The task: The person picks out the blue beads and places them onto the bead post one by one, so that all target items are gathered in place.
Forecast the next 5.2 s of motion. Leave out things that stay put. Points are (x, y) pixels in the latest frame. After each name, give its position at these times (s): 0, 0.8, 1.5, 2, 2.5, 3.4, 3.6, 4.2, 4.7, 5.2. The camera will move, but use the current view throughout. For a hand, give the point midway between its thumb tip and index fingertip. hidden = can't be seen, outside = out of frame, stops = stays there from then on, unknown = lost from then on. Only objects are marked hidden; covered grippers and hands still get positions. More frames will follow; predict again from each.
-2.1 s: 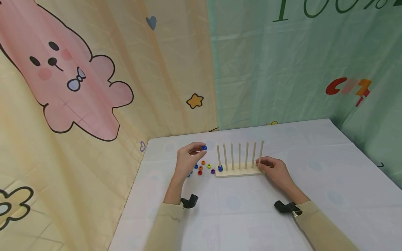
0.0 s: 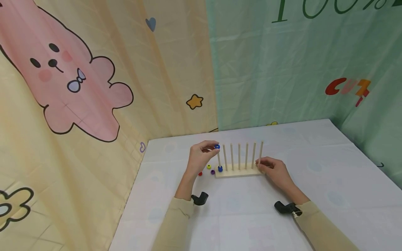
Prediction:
blue bead: (217, 146) (217, 147) (218, 148) (218, 151) (218, 153) (219, 158) (219, 158) (219, 160) (220, 164) (220, 165)
left hand: (217, 147) (218, 148) (218, 149) (219, 151) (218, 153) (219, 158) (219, 158) (219, 161) (220, 164) (220, 166)

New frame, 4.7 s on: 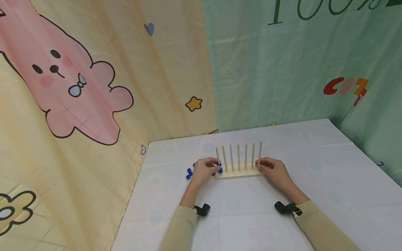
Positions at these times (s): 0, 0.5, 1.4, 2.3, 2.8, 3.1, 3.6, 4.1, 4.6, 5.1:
left hand: (219, 165) (219, 167) (216, 167) (196, 164) (189, 171) (188, 176) (188, 178) (187, 178) (187, 176) (188, 171)

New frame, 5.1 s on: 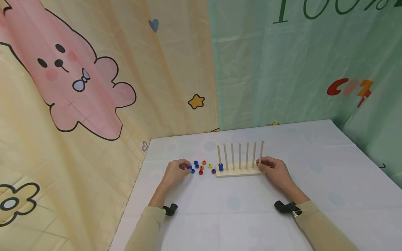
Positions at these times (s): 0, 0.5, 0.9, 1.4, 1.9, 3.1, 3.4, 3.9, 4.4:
blue bead: (190, 168) (192, 163) (195, 155) (202, 149) (211, 145) (218, 145) stops
left hand: (189, 169) (192, 164) (195, 156) (202, 149) (210, 145) (218, 146) stops

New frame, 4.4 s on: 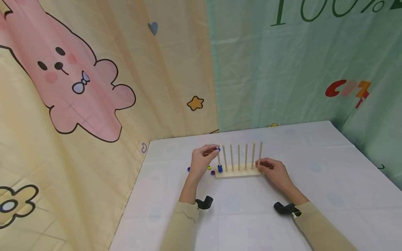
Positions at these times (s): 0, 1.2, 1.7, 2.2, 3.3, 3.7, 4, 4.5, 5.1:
blue bead: (219, 149) (219, 157) (220, 161) (220, 164) stops
left hand: (218, 149) (218, 156) (219, 161) (220, 164) (220, 165) (219, 164) (215, 164) (204, 165) (191, 164)

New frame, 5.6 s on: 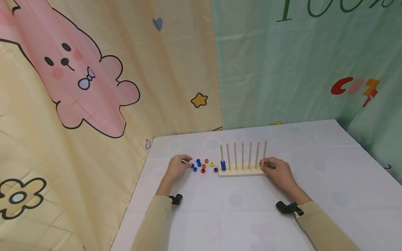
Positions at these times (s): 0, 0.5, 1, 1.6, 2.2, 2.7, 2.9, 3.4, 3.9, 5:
blue bead: (192, 166) (192, 165) (191, 164) (191, 161) (196, 159) (198, 156) (199, 154) (200, 152) (203, 149) (212, 146)
left hand: (190, 163) (192, 166) (191, 165) (191, 161) (195, 158) (198, 156) (199, 155) (200, 152) (203, 150) (212, 146)

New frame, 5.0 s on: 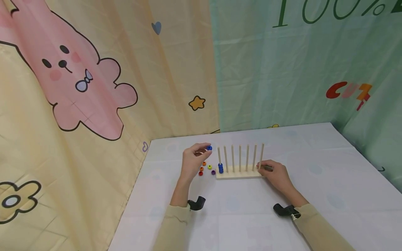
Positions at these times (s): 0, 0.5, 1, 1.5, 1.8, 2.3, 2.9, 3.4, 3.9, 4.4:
blue bead: (209, 148) (215, 147) (218, 147) (218, 148) (218, 148) (219, 148) (219, 151) (220, 155) (220, 156) (220, 160)
left hand: (210, 148) (214, 147) (218, 147) (218, 148) (218, 148) (219, 148) (219, 153) (219, 156) (218, 157) (220, 160)

